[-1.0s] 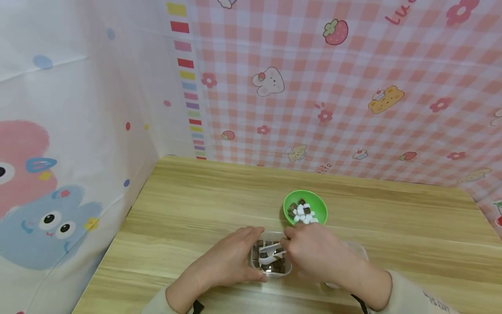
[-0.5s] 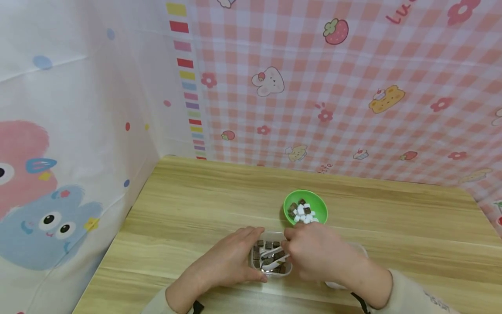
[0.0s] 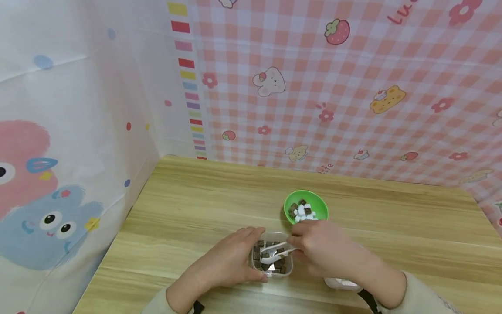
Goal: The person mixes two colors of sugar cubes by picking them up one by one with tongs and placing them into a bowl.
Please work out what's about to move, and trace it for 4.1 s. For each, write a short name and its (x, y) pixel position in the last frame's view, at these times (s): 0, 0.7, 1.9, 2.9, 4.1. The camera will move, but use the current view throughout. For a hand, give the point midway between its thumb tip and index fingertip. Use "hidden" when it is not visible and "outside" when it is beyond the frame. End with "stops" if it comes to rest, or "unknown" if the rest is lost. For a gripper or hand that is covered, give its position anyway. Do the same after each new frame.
white tongs: (283, 249) (325, 205) (287, 240) (278, 249) (308, 209)
brown sugar cube: (266, 256) (303, 202) hidden hidden hidden
brown sugar cube: hidden (265, 256) (265, 256) (264, 254) (285, 209)
right hand: (291, 245) (328, 205) (294, 237) (289, 244) (312, 210)

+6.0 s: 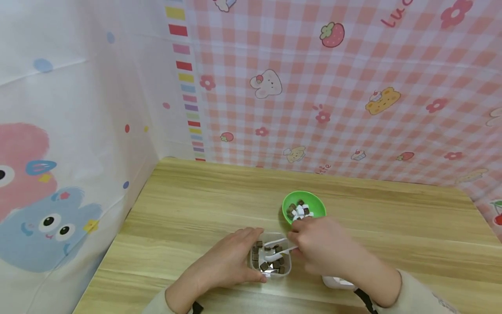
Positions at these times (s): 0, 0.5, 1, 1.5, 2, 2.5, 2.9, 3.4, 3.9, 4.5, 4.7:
white tongs: (282, 247) (278, 253) (282, 244) (296, 227) (323, 202) (326, 205) (306, 223) (286, 244) (278, 254) stops
brown sugar cube: (269, 259) (268, 258) (267, 249) (275, 228) (303, 200) hidden hidden hidden hidden hidden hidden
right hand: (294, 244) (294, 248) (291, 241) (302, 225) (327, 202) (331, 205) (309, 220) (293, 241) (289, 251) (290, 246) (292, 248)

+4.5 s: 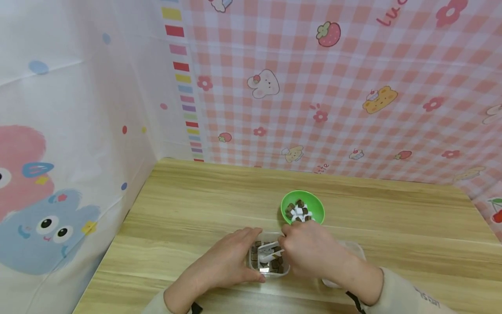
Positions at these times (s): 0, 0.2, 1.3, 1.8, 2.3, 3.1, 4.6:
white tongs: (275, 250) (276, 253) (307, 210) (326, 203) (310, 215) (282, 245) (271, 248)
brown sugar cube: (264, 265) (264, 259) (288, 209) hidden hidden hidden hidden
right hand: (289, 246) (291, 247) (314, 210) (330, 204) (314, 214) (289, 242) (285, 241)

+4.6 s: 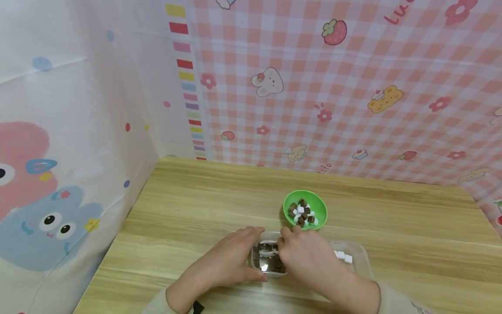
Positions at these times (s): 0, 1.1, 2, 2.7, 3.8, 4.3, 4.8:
white tongs: (274, 248) (275, 246) (275, 250) (310, 215) (304, 227) (281, 249) (272, 254)
brown sugar cube: hidden hidden (261, 250) (288, 212) hidden hidden hidden
right hand: (287, 241) (291, 242) (291, 243) (314, 216) (310, 225) (288, 248) (283, 250)

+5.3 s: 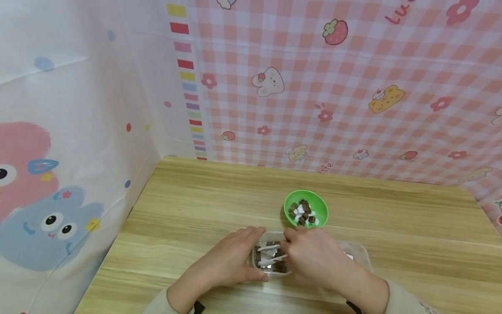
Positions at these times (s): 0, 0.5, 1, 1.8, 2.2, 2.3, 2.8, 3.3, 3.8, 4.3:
white tongs: (275, 253) (278, 252) (276, 255) (276, 251) (279, 248) (287, 241) (326, 204) (318, 214) (291, 242) (274, 247)
brown sugar cube: (258, 258) (258, 258) (258, 258) (265, 252) (266, 250) (266, 245) (300, 200) hidden hidden hidden
right hand: (287, 250) (291, 247) (290, 249) (291, 245) (294, 242) (297, 240) (332, 205) (324, 214) (299, 240) (285, 241)

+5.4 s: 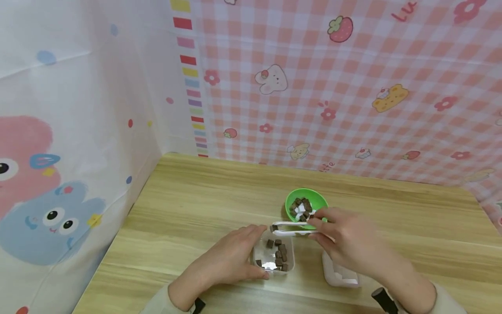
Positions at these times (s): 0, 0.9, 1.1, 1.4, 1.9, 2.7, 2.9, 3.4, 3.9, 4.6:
white tongs: (298, 229) (329, 201) (322, 208) (306, 226) (284, 250) (276, 248) (275, 249) (277, 247) (300, 228) (327, 205)
brown sugar cube: (274, 228) (299, 202) hidden hidden hidden hidden hidden hidden hidden hidden
brown sugar cube: (259, 263) (259, 263) (259, 263) (259, 263) (259, 263) (259, 255) (260, 255) (261, 250) (276, 227) (305, 200)
right hand: (301, 227) (335, 203) (328, 209) (311, 224) (290, 247) (284, 245) (283, 248) (286, 245) (303, 227) (332, 208)

